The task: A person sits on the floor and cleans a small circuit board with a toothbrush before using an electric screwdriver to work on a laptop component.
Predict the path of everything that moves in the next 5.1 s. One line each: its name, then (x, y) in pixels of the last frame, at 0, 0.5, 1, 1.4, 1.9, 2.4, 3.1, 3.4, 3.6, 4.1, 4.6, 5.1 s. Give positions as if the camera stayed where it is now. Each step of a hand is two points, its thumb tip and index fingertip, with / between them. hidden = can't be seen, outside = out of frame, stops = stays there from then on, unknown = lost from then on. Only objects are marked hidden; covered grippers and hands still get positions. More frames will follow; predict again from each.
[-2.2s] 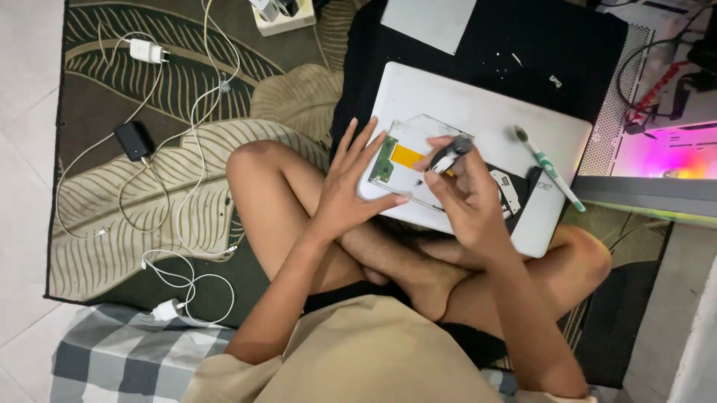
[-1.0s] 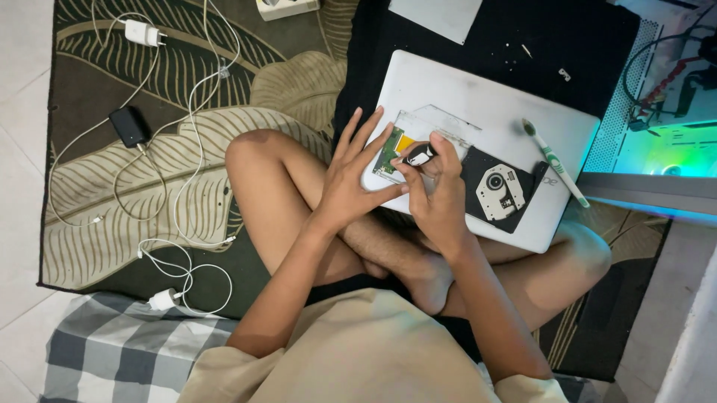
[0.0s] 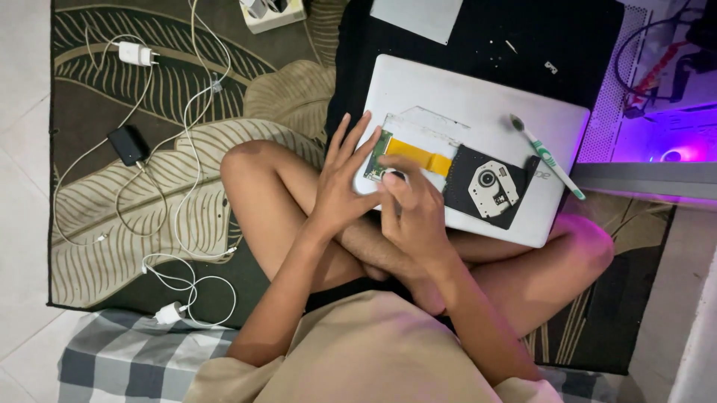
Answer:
black and white screwdriver: (393, 177) (394, 181) (401, 165) (397, 163) (399, 163) (403, 161) (424, 154) (460, 153) (484, 169) (589, 231) (565, 295) (559, 286)
left hand: (398, 190)/(381, 130) (399, 189)/(385, 130) (401, 190)/(383, 129) (401, 190)/(382, 129) (403, 194)/(385, 130) (400, 190)/(382, 129) (403, 191)/(380, 127) (405, 203)/(383, 129) (408, 193)/(401, 177) (485, 201)/(486, 196) (481, 52)/(483, 50) (480, 50)/(480, 52)
right hand: (381, 182)/(381, 170) (390, 182)/(375, 178) (384, 177)/(389, 157) (388, 175)/(394, 148) (375, 186)/(388, 159) (382, 179)/(393, 155) (408, 167)/(452, 127) (433, 164)/(509, 127) (455, 178)/(541, 149) (549, 237)/(650, 230) (557, 293)/(601, 287) (549, 282)/(593, 279)

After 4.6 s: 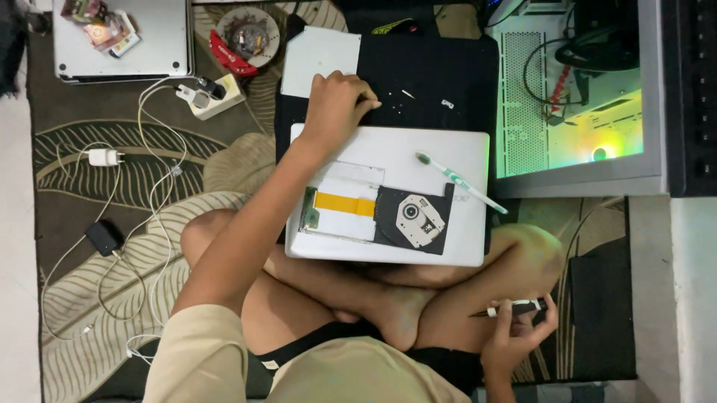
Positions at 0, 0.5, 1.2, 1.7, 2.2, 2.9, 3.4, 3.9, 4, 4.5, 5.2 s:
black and white screwdriver: (514, 308) (507, 299) (502, 299) (501, 298) (500, 299) (498, 300) (502, 299) (322, 231) (308, 219) (298, 195) (323, 193)
left hand: (372, 105)/(373, 104) (375, 103)/(376, 105) (332, 77)/(327, 75) (317, 67)/(320, 63) (342, 91)/(340, 89) (323, 76)/(322, 70) (309, 130)/(308, 128) (327, 246)/(287, 197) (325, 247)/(289, 197) (324, 241)/(291, 199) (301, 245)/(276, 214)
right hand: (507, 307)/(544, 293) (497, 297)/(535, 286) (494, 298)/(531, 285) (496, 297)/(533, 285) (493, 296)/(529, 285) (492, 298)/(528, 285) (497, 297)/(544, 286) (328, 241)/(317, 198) (311, 231)/(302, 187) (300, 215)/(303, 192) (309, 202)/(313, 198)

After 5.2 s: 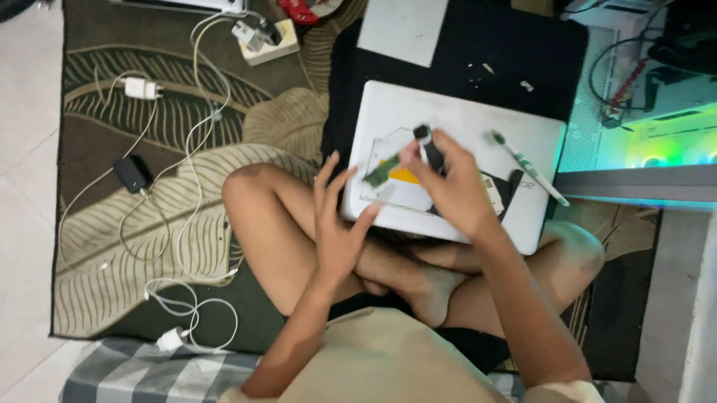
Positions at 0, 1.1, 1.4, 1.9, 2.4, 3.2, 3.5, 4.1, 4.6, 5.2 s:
black and white screwdriver: (430, 151) (454, 123) stops
small green circuit board: (382, 171) (391, 246) (411, 229) (439, 209) (427, 211) (435, 196) (437, 196) (457, 214) (461, 218) (468, 224)
green and white toothbrush: (529, 168) (529, 168) (520, 172) (463, 250) (472, 243) (526, 232) (502, 233) (519, 201) (522, 200) (539, 201)
left hand: (381, 204)/(358, 169) (386, 257)/(392, 244) (407, 243)/(414, 222) (436, 222)/(452, 199) (431, 223)/(437, 201) (434, 213)/(438, 187) (434, 216)/(439, 188) (451, 233)/(458, 208) (454, 237)/(463, 216) (463, 242)/(471, 217)
right hand: (405, 160)/(406, 156) (520, 161)/(524, 143) (537, 201)/(552, 190) (489, 284)/(490, 257) (493, 282)/(491, 248) (535, 261)/(533, 232) (506, 277)/(505, 247) (481, 225)/(481, 215) (473, 221)/(474, 216) (485, 222)/(486, 219)

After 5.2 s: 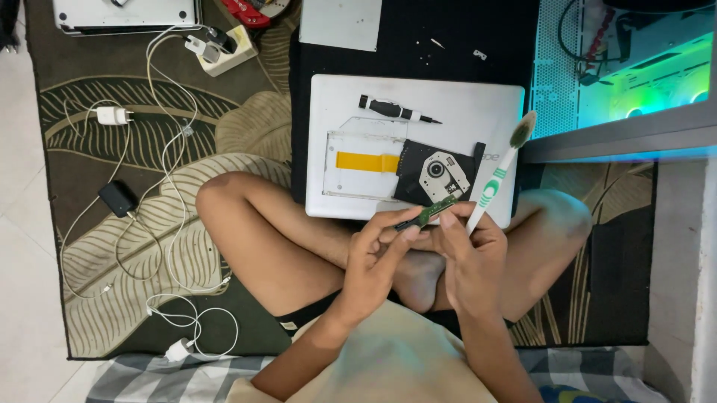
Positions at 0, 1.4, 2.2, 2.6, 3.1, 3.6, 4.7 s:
small green circuit board: (429, 213) (440, 211) (440, 214) (441, 214) (399, 200) (393, 192) (403, 190)
green and white toothbrush: (495, 181) (491, 176) (495, 174) (493, 172) (460, 210) (425, 232) (420, 232)
left hand: (415, 234)/(421, 207) (413, 229)/(432, 217) (413, 228)/(436, 216) (416, 231)/(438, 223) (391, 220)/(390, 186) (384, 212)/(383, 180) (386, 215)/(375, 212)
right hand: (438, 211)/(440, 207) (449, 218)/(448, 214) (449, 216)/(451, 211) (451, 214)/(450, 211) (455, 233)/(438, 220) (442, 253)/(436, 227) (435, 260)/(425, 228)

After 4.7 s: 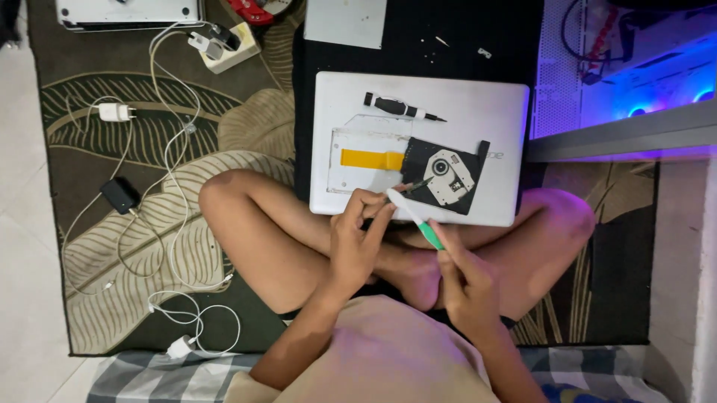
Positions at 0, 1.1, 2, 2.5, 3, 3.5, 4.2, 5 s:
small green circuit board: (410, 187) (408, 207) (377, 206) (382, 201) (377, 209) (378, 215) (368, 217) (374, 227)
green and white toothbrush: (426, 229) (414, 240) (426, 217) (417, 235) (408, 248) (412, 246) (437, 230) (426, 229)
left hand: (392, 212)/(381, 209) (391, 202)/(421, 176) (338, 170)/(400, 168) (374, 179)/(387, 188) (377, 182)/(380, 191) (381, 183)/(388, 190) (355, 187)/(380, 202) (369, 186)/(387, 199)
right hand: (441, 257)/(431, 225) (402, 249)/(414, 236) (458, 228)/(465, 215) (444, 247)/(431, 230) (435, 265)/(422, 249) (437, 262)/(428, 251) (455, 257)/(451, 232) (458, 242)/(442, 228)

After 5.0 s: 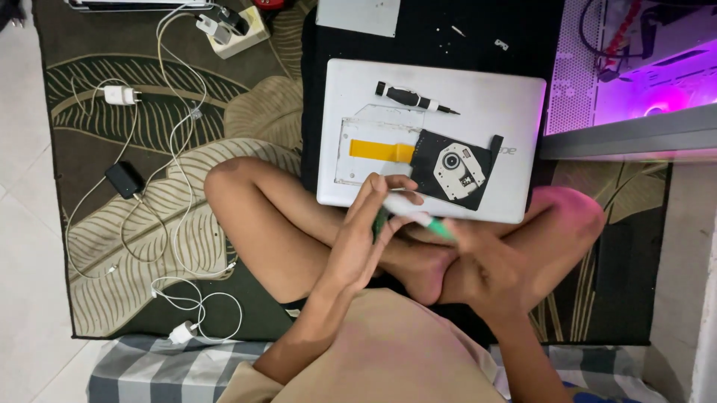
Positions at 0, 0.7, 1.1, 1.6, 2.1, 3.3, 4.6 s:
small green circuit board: (380, 221) (395, 187) (401, 188) (401, 204) (410, 216) (419, 255) (429, 265)
green and white toothbrush: (432, 224) (460, 203) (438, 221) (470, 222) (489, 198) (475, 216) (497, 210)
left hand: (376, 179)/(393, 193) (397, 204)/(408, 168) (403, 209)/(415, 173) (401, 214)/(415, 194) (409, 219)/(428, 206) (404, 251)/(422, 245) (418, 266)/(437, 251)
right hand: (464, 238)/(448, 224) (482, 228)/(470, 204) (464, 237)/(451, 222) (488, 251)/(484, 224) (503, 228)/(488, 208) (438, 255)/(443, 226) (463, 268)/(456, 251)

